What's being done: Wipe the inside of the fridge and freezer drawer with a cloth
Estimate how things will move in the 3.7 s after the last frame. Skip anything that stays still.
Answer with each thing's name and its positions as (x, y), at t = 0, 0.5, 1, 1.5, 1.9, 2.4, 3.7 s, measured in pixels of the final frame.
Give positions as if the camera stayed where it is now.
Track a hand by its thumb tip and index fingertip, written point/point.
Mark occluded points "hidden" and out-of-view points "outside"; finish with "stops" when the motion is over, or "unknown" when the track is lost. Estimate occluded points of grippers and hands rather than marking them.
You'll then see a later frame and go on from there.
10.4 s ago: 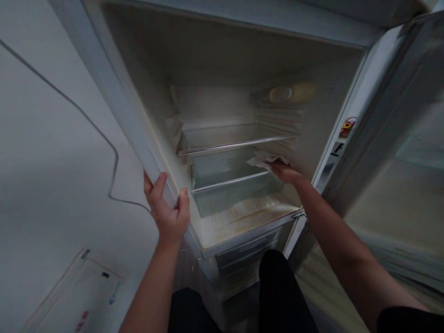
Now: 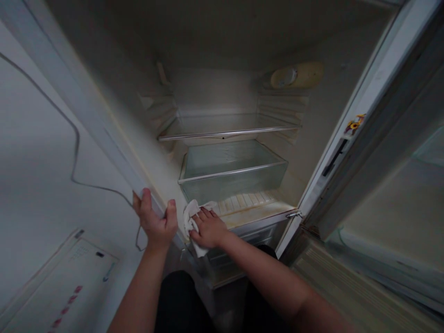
white cloth: (196, 223) (197, 225) (205, 221) (204, 220) (205, 221) (204, 219) (239, 205)
clear greenish plastic crisper drawer: (232, 176) (232, 176) (232, 176) (232, 176) (232, 176) (232, 176) (237, 187)
left hand: (175, 205)/(145, 192) (175, 203)/(151, 187) (172, 204)/(175, 191) (173, 204)/(176, 191) (173, 203)/(175, 190) (173, 204)/(174, 191) (173, 206)/(176, 194)
right hand: (188, 234)/(191, 214) (195, 238)/(199, 218) (201, 230)/(206, 213) (201, 230)/(206, 212) (201, 230)/(206, 211) (200, 230)/(205, 212) (245, 187)/(239, 193)

